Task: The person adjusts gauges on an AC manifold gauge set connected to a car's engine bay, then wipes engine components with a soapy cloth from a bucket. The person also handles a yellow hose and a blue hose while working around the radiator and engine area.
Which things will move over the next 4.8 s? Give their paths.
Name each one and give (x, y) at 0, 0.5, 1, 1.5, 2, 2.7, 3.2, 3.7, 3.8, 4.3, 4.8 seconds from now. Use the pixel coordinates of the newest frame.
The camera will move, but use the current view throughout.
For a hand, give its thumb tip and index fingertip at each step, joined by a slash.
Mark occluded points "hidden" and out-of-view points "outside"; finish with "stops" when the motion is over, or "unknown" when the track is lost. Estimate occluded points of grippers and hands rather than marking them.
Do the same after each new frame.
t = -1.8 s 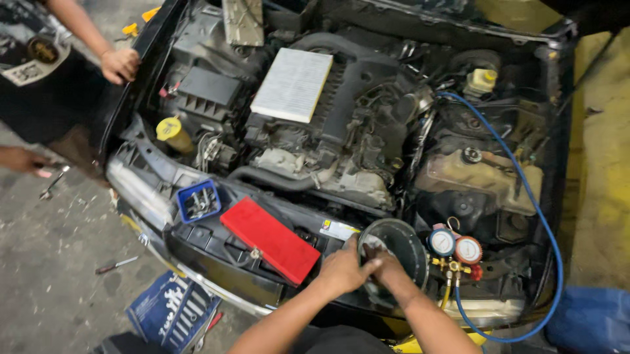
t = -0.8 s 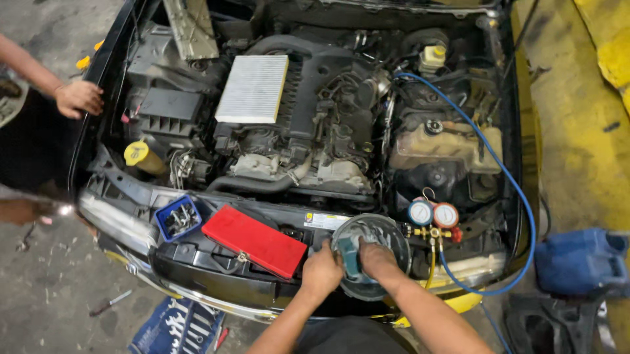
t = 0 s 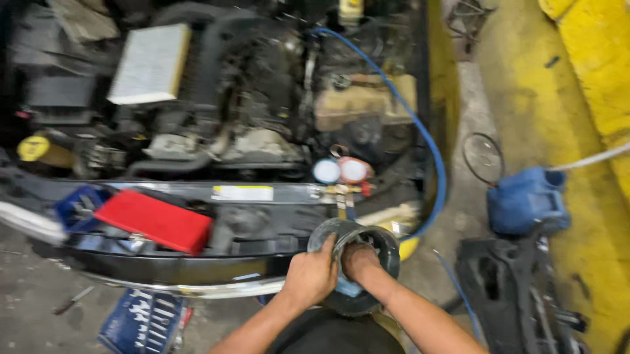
dark plastic bucket: (354, 264) (520, 277) (572, 215) (574, 125) (456, 61) (332, 66) (313, 81) (316, 95) stops
soapy blue sponge: (348, 280) (468, 275) (525, 233) (528, 158) (467, 35) (322, 19) (272, 29) (263, 30) (265, 26) (273, 29) (272, 28)
left hand: (334, 261)/(330, 233) (486, 263)/(481, 237) (540, 206)/(533, 186) (544, 125)/(532, 109) (454, 79)/(429, 87) (336, 82)/(314, 91) (316, 97)/(297, 105) (319, 115)/(302, 122) stops
right hand: (352, 261)/(352, 253) (472, 283)/(472, 278) (540, 242)/(537, 237) (541, 164)/(537, 162) (476, 36)/(456, 27) (328, 13)/(318, 13) (276, 28)/(270, 23) (263, 28)/(265, 26) (266, 25)/(267, 24) (270, 27)/(272, 26) (271, 29)/(270, 27)

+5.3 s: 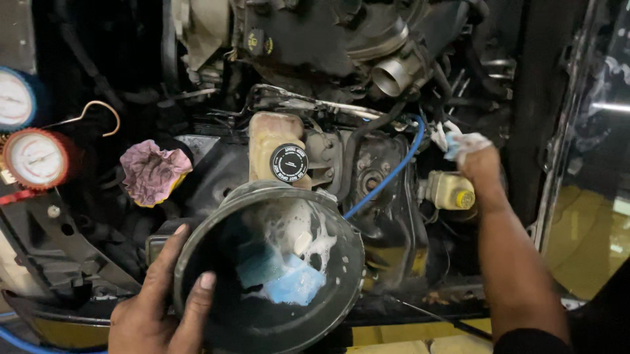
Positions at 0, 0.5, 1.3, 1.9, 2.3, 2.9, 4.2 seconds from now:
dark plastic bucket: (269, 271) (270, 271) (269, 278) (273, 276) (279, 274) (295, 311) (276, 254)
soapy blue sponge: (458, 147) (449, 132) (485, 155) (457, 148) (465, 145) (308, 328) (282, 260)
left hand: (207, 282)/(177, 232) (209, 281)/(179, 234) (206, 286)/(180, 238) (213, 284)/(188, 236) (223, 285)/(197, 233) (247, 337)/(202, 269) (236, 299)/(181, 257)
right hand: (457, 146)/(458, 141) (441, 135)/(453, 139) (473, 156)/(483, 160) (454, 151)/(457, 149) (466, 154)/(467, 148) (295, 349)/(313, 312) (436, 164)/(437, 161)

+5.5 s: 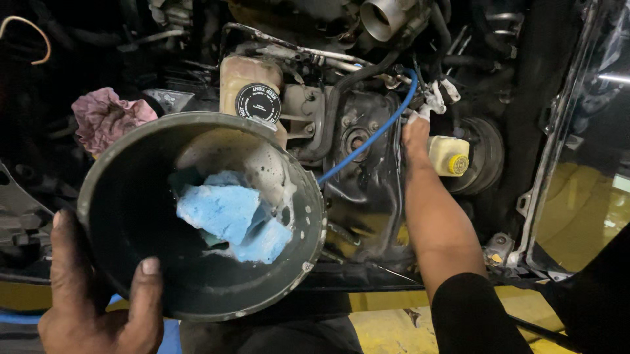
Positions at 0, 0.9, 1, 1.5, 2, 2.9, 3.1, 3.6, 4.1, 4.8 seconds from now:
dark plastic bucket: (202, 216) (202, 215) (202, 214) (202, 212) (217, 211) (216, 292) (184, 319) outside hidden hidden
soapy blue sponge: (219, 210) (218, 209) (217, 209) (216, 205) (220, 208) (240, 244) (240, 242) (241, 234) hidden hidden
left hand: (148, 261)/(57, 213) (149, 259)/(51, 211) (149, 259)/(53, 211) (153, 259)/(54, 211) (172, 268)/(64, 214) outside/(46, 282) outside/(11, 309) outside/(84, 338) unknown
right hand: (413, 106)/(410, 109) (416, 104)/(418, 97) (412, 104)/(413, 102) (404, 107)/(405, 113) (405, 116)/(404, 119) (227, 270)/(231, 208) (229, 273)/(243, 211) (259, 264)/(272, 246) unknown

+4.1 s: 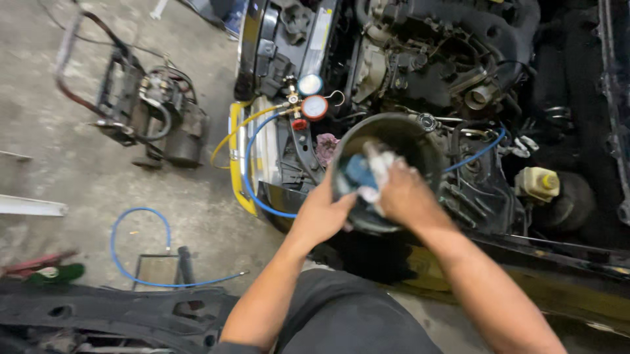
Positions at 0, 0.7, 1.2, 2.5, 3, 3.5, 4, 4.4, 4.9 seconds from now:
dark plastic bucket: (386, 172) (255, 239) (158, 212) (7, 33) outside outside outside outside outside
soapy blue sponge: (362, 172) (246, 250) (154, 221) (3, 39) outside outside outside outside outside
left hand: (353, 197)/(342, 159) (232, 273)/(232, 260) (132, 249)/(139, 236) outside outside outside outside outside outside
right hand: (367, 193)/(373, 150) (361, 247)/(359, 231) (195, 201)/(195, 187) (12, 7)/(18, 6) outside outside outside outside outside

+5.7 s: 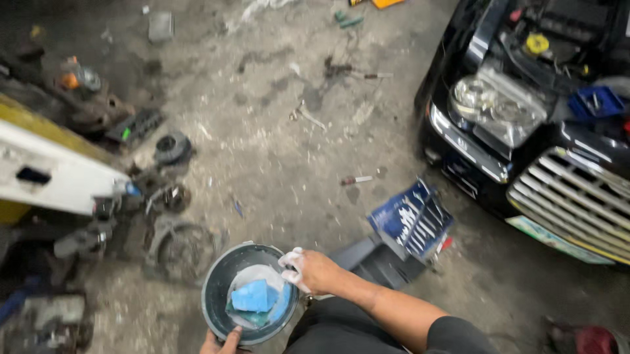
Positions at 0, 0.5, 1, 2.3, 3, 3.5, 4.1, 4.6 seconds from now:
dark plastic bucket: (250, 293) (253, 188) (266, 86) (440, 44) (457, 40) (444, 71) (453, 72) (453, 88)
soapy blue sponge: (250, 296) (251, 189) (259, 85) (436, 39) (452, 34) (442, 64) (448, 66) (448, 81)
red battery terminal cover: (515, 16) (515, 16) (515, 16) (515, 16) (515, 16) (485, 14) (453, 12) (451, 5)
left hand: (238, 324)/(222, 312) (233, 204)/(234, 200) (241, 88)/(249, 83) (326, 50)/(325, 55) outside (438, 14)/(443, 16) outside outside
right hand: (285, 275)/(282, 264) (273, 175)/(277, 164) (285, 106)/(297, 100) (437, 51)/(436, 56) (444, 43)/(438, 54) (432, 75)/(423, 83) (433, 77)/(435, 81) (431, 91)/(432, 96)

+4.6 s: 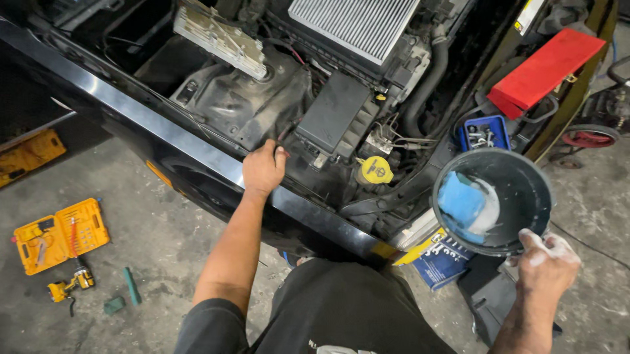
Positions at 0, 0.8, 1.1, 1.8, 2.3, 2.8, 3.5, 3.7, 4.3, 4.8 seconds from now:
dark plastic bucket: (492, 202) (467, 198) (457, 211) (454, 213) (458, 190) (479, 261) (412, 251) (415, 243) (453, 285) (453, 285)
soapy blue sponge: (461, 199) (437, 200) (429, 205) (432, 209) (436, 193) (417, 226) (400, 253) (406, 246) (441, 281) (441, 281)
red battery terminal cover: (279, 150) hidden hidden (295, 161) (297, 161) (300, 150) stops
left hand: (282, 147)/(277, 151) (297, 159)/(288, 157) (298, 161)/(289, 160) (305, 164)/(288, 164) (307, 162)/(290, 163) (317, 171)/(305, 154) (301, 180)/(294, 177) (298, 189)/(292, 186) (349, 184)/(335, 178) (359, 172)/(343, 166)
right hand: (524, 242)/(524, 239) (507, 241)/(506, 217) (498, 215)/(509, 221) (474, 224)/(506, 216) (441, 227)/(449, 227) (454, 271)/(461, 265) (388, 272)/(389, 274) (384, 262)/(385, 263) (409, 293)/(415, 292) (461, 287)/(468, 280)

